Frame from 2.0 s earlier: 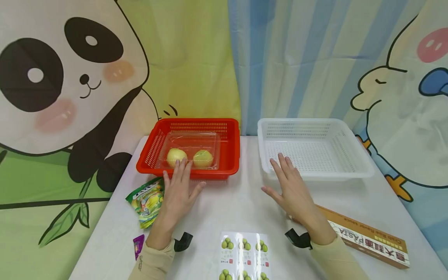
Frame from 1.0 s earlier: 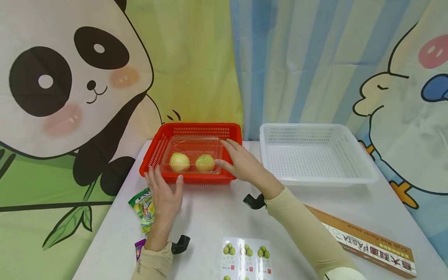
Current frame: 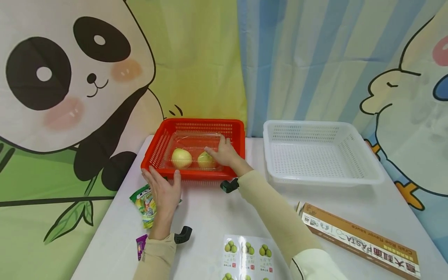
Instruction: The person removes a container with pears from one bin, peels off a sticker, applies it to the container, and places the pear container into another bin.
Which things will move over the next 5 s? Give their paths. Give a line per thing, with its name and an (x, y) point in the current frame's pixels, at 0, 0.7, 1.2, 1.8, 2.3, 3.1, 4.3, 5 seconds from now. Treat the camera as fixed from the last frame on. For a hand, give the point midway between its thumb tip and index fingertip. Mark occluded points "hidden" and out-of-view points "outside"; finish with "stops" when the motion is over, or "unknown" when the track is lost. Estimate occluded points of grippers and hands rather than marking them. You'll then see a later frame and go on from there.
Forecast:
clear plastic container with two pears: (195, 152) (195, 152) (195, 152) (194, 146) (193, 143) (217, 153) (251, 205) (254, 210)
right hand: (213, 142) (212, 151) (213, 151) (216, 146) (217, 142) (250, 146) (286, 198) (287, 204)

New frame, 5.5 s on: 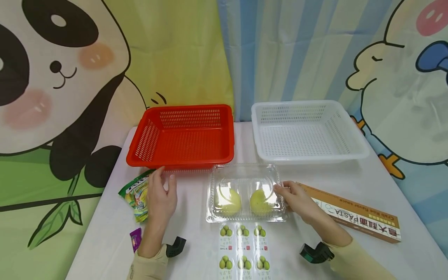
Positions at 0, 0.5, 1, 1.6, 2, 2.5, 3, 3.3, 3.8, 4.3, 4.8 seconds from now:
sheet of pear stickers: (244, 253) (244, 253) (244, 253) (244, 251) (244, 253) (247, 257) (248, 258) (250, 258) (250, 254) (254, 248) (257, 246)
single pear label sticker: (226, 237) (226, 237) (226, 237) (226, 237) (226, 240) (229, 250) (230, 250) (232, 251) (243, 246) (251, 230) (254, 226)
left hand: (166, 172) (200, 214) (214, 226) (220, 226) (220, 232) (221, 239) (225, 242) (226, 242) (237, 239) (246, 222) (246, 217)
right hand: (276, 187) (274, 185) (274, 185) (274, 185) (275, 185) (275, 185) (276, 184) (278, 180) (271, 187) (255, 212) (250, 215)

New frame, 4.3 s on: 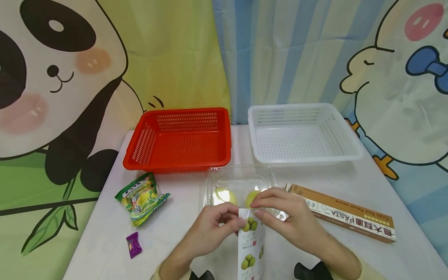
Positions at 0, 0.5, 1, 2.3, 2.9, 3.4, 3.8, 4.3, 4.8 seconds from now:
sheet of pear stickers: (251, 248) (254, 247) (254, 248) (248, 247) (247, 251) (241, 258) stops
single pear label sticker: (249, 231) (251, 227) (252, 228) (245, 233) (249, 201) (248, 198) (247, 200) stops
left hand: (243, 223) (243, 219) (243, 217) (232, 212) (224, 227) (221, 237) (213, 235) (211, 248) (232, 204)
right hand: (252, 213) (247, 216) (250, 218) (253, 231) (259, 199) (255, 190) (253, 192) (250, 193) (247, 193)

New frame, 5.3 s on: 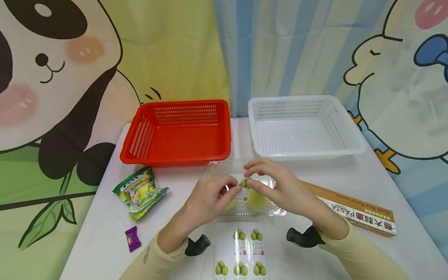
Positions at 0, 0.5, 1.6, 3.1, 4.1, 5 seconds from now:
single pear label sticker: (244, 190) (242, 175) (242, 181) stops
left hand: (237, 191) (235, 177) (232, 182) (237, 182) (224, 172) (207, 178)
right hand: (245, 183) (251, 176) (248, 182) (241, 184) (250, 175) (352, 132)

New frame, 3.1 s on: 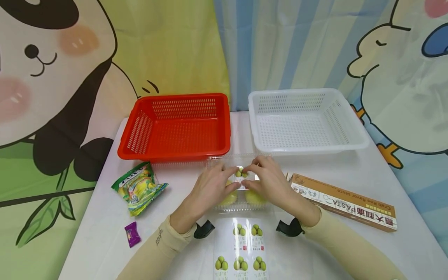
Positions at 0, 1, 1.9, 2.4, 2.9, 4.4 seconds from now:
clear plastic container with two pears: (242, 185) (242, 185) (243, 184) (243, 184) (243, 184) (251, 194)
single pear label sticker: (241, 177) (241, 178) (241, 178) (241, 178) (241, 179) (249, 187)
left hand: (237, 178) (224, 169) (206, 174) (208, 178) (211, 181) (211, 187)
right hand: (241, 180) (250, 172) (355, 127) (366, 131) (359, 132) (360, 132)

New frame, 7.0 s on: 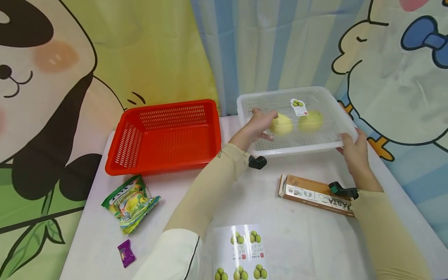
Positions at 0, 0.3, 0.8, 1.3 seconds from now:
clear plastic container with two pears: (298, 117) (297, 121) (295, 124) (293, 126)
single pear label sticker: (299, 107) (298, 112) (295, 117) (294, 118)
left hand: (266, 113) (266, 115) (264, 120) (264, 122)

